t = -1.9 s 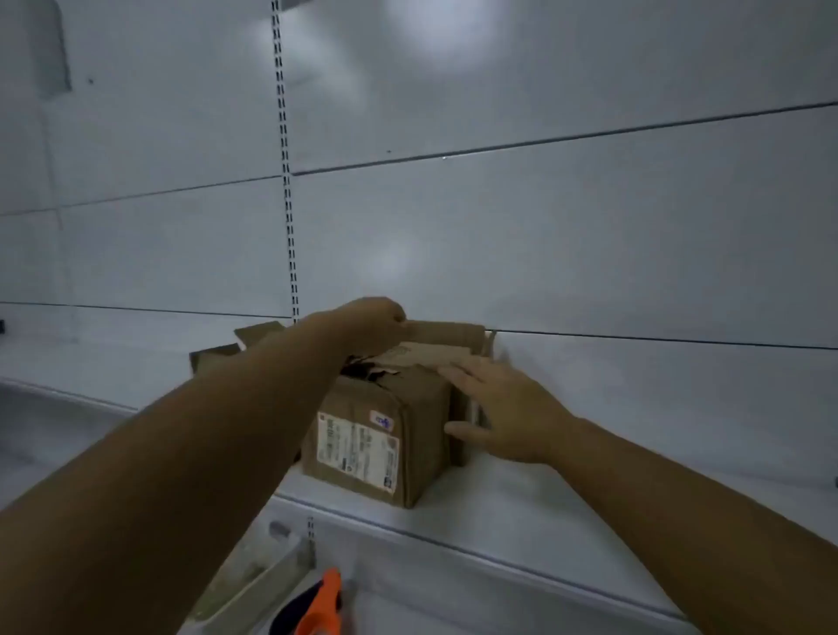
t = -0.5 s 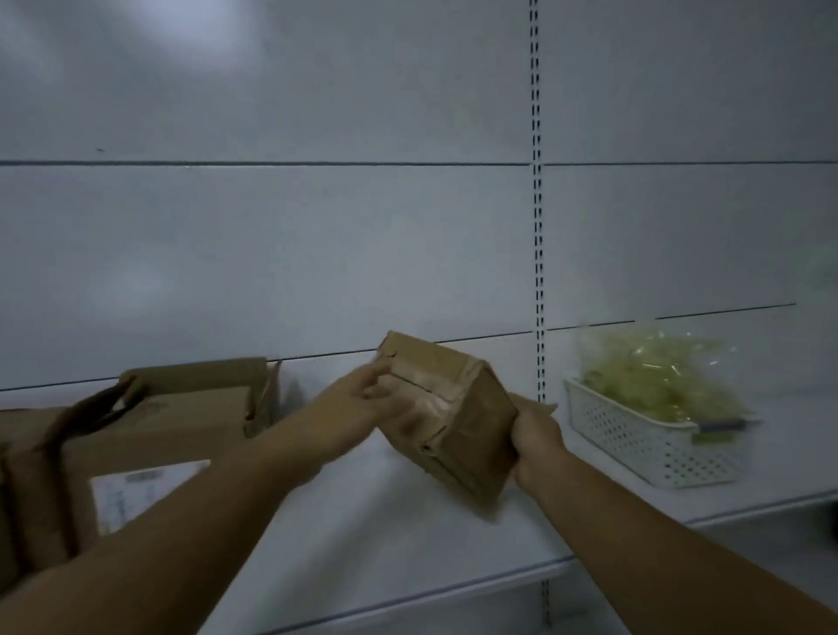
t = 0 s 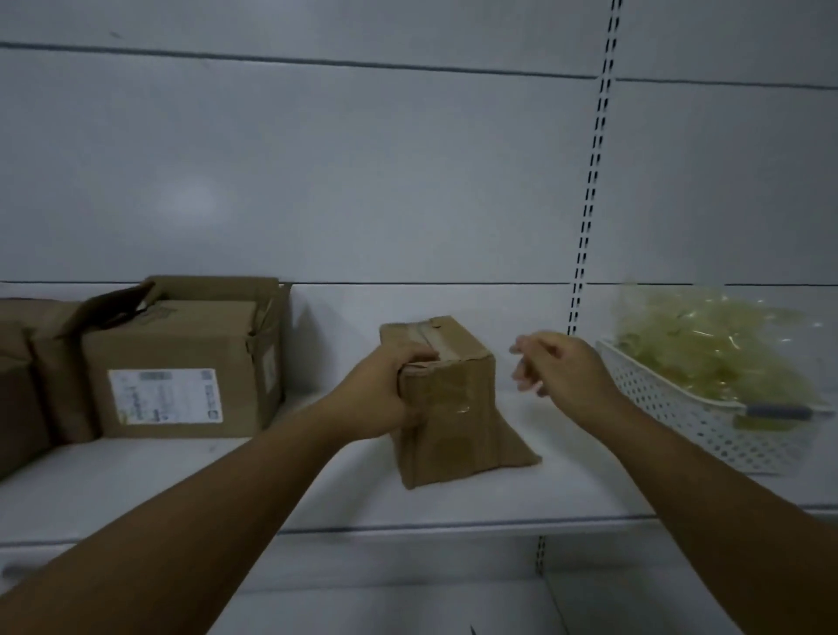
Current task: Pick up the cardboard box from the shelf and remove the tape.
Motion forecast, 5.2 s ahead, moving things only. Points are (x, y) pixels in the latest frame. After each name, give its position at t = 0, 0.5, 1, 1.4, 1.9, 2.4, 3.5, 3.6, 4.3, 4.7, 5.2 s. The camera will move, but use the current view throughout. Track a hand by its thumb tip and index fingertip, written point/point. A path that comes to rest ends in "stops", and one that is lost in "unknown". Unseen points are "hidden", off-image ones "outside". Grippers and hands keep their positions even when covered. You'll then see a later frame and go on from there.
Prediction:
small cardboard box with red-bordered sticker: (445, 406) (454, 406) (458, 401) (454, 403) (453, 398) (448, 403) (454, 405) (456, 405) (450, 402) (427, 401) (437, 409)
strip of clear packing tape: (439, 343) (446, 349) (453, 351) (451, 351) (449, 350) (440, 352) (450, 353) (455, 350) (456, 344) (452, 330) (465, 329)
left hand: (432, 413)/(443, 351) (460, 420)/(443, 353) (463, 433)/(440, 346) (460, 436)/(441, 352) (462, 435)/(444, 359) (462, 437)/(439, 362) (463, 437)/(441, 362) (465, 436)/(449, 362) (442, 374)/(438, 381) (359, 358)/(402, 354) (407, 385)/(423, 347)
right hand: (514, 344)/(508, 361) (458, 417)/(474, 356) (465, 406)/(477, 379) (474, 397)/(474, 406) (482, 401)/(484, 407) (471, 391)/(471, 399) (482, 332)/(480, 338) (484, 319)/(483, 326) (490, 318)/(487, 321) (484, 301)/(475, 300) (502, 271)/(494, 274)

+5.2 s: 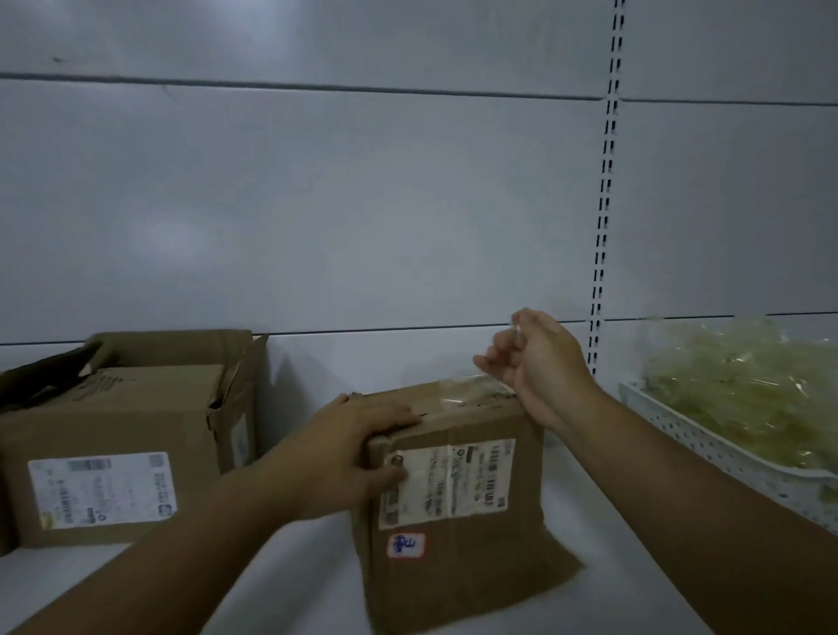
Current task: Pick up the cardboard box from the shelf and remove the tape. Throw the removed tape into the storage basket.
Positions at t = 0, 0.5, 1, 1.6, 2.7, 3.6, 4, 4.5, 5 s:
small cardboard box with red-bordered sticker: (452, 498) (393, 481) (388, 469) (381, 470) (406, 463) (411, 461) (415, 463) (419, 467) (450, 428)
strip of clear packing tape: (478, 385) (485, 415) (501, 433) (499, 445) (513, 434) (553, 470) (572, 464) (647, 456) (767, 329)
left hand: (412, 467)/(429, 413) (451, 375)/(459, 366) (452, 380)/(471, 373) (439, 383)/(462, 377) (492, 388)/(491, 374) (481, 388)/(488, 389) unknown
right hand: (519, 314)/(509, 318) (490, 382)/(488, 396) (525, 452)/(548, 475) (524, 472)/(549, 482) (531, 417)/(535, 434) (593, 417)/(611, 431) (631, 411)/(638, 420) (690, 354)/(696, 377) outside/(820, 273)

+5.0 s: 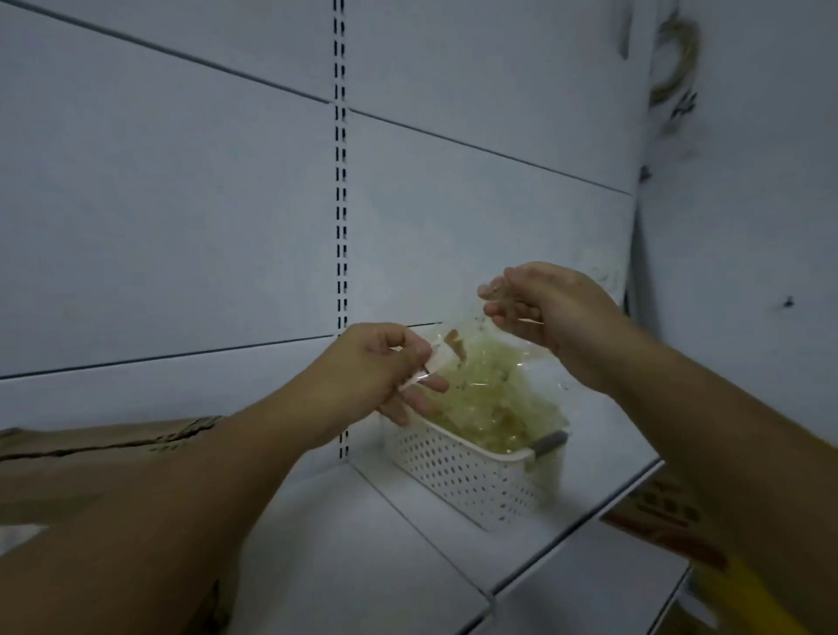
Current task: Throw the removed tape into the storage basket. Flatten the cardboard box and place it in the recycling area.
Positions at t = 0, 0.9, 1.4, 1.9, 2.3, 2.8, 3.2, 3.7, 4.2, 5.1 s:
small cardboard box with red-bordered sticker: (111, 478) (111, 478) (111, 478) (111, 478) (111, 478) (111, 478) (123, 560) (80, 567) (113, 595) outside
strip of clear packing tape: (453, 340) (484, 383) (468, 380) (477, 372) (457, 379) (454, 373) hidden hidden hidden hidden
left hand: (430, 346)/(437, 359) (478, 376)/(471, 371) (465, 383)/(455, 379) (467, 367)/(457, 344) (444, 359)/(444, 361) (433, 372)/(429, 354) (141, 414)/(149, 402) (95, 537)/(121, 499) outside/(94, 620) outside
right hand: (505, 270)/(488, 287) (493, 381)/(481, 399) (540, 325)/(534, 321) (483, 368)/(468, 378) (462, 365)/(450, 374) (475, 315)/(458, 318) (252, 408)/(234, 369) (120, 390)/(134, 409) (101, 450)/(128, 483) (40, 518)/(71, 577)

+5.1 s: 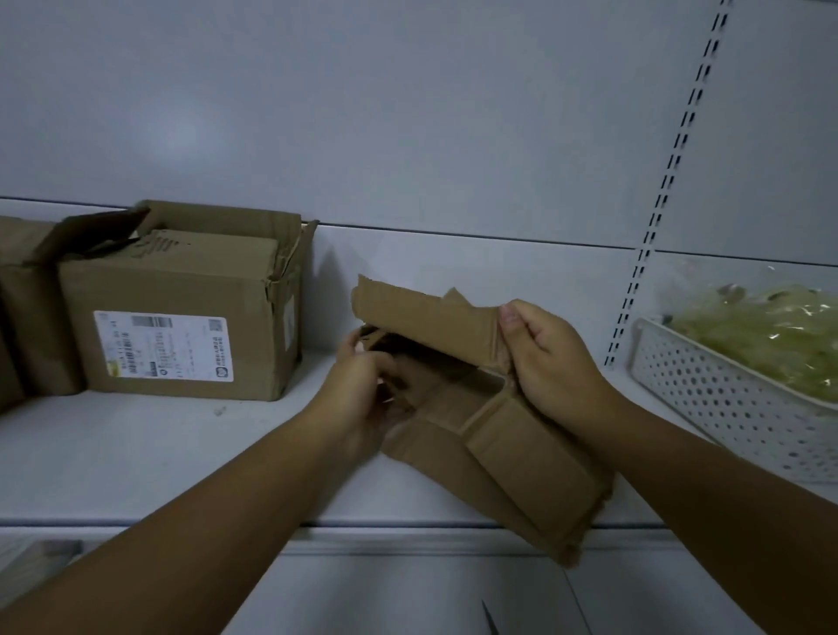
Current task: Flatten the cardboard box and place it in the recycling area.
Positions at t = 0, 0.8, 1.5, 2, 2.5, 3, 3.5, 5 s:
small cardboard box with red-bordered sticker: (478, 412) (474, 469) (470, 468) (478, 439) (576, 454) outside outside outside
left hand: (399, 375)/(388, 330) (431, 387)/(427, 360) (430, 384)/(426, 358) (433, 375)/(425, 351) (472, 299)/(472, 327) outside outside outside
right hand: (500, 304)/(500, 346) (519, 387)/(530, 368) (599, 386)/(612, 416) (584, 367)/(610, 357) (743, 320)/(732, 330) outside unknown

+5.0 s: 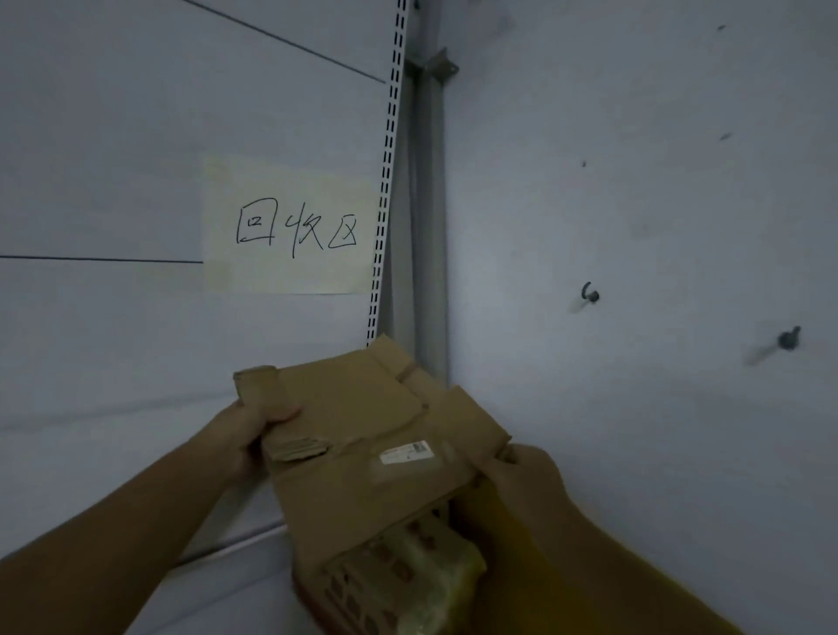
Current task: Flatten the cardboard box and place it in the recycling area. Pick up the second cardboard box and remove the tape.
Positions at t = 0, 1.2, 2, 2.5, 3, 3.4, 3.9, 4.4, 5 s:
small cardboard box with red-bordered sticker: (367, 445) (379, 409) (381, 407) hidden hidden hidden hidden hidden hidden
left hand: (305, 407)/(302, 399) (328, 398)/(310, 379) outside unknown
right hand: (473, 451)/(506, 479) (359, 403)/(356, 385) (24, 520)/(3, 459) unknown

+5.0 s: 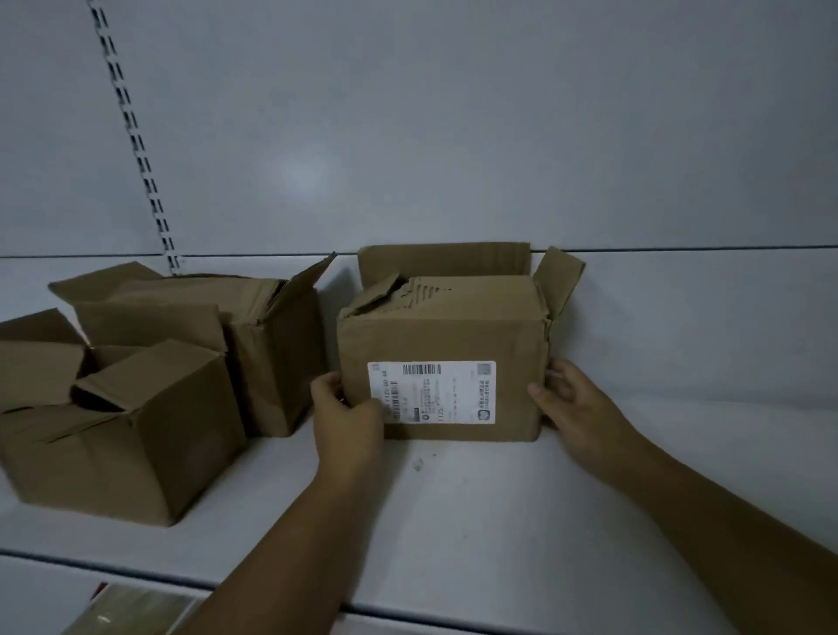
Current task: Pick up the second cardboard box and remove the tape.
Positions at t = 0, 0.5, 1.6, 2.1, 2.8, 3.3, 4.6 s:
larger cardboard box with white shipping label: (448, 354) (515, 266) (464, 453) (457, 450) (475, 429) stops
left hand: (372, 402)/(348, 369) (404, 209)/(410, 126) (442, 307)/(445, 305) (437, 310)/(445, 312) (441, 300)/(453, 308) (443, 306)/(454, 315) (441, 307)/(454, 308)
right hand: (527, 383)/(525, 360) (670, 197)/(635, 246) (497, 567)/(483, 384) (484, 495)/(492, 388) (540, 469)/(539, 434) (515, 468)/(539, 437) (549, 441)/(547, 445)

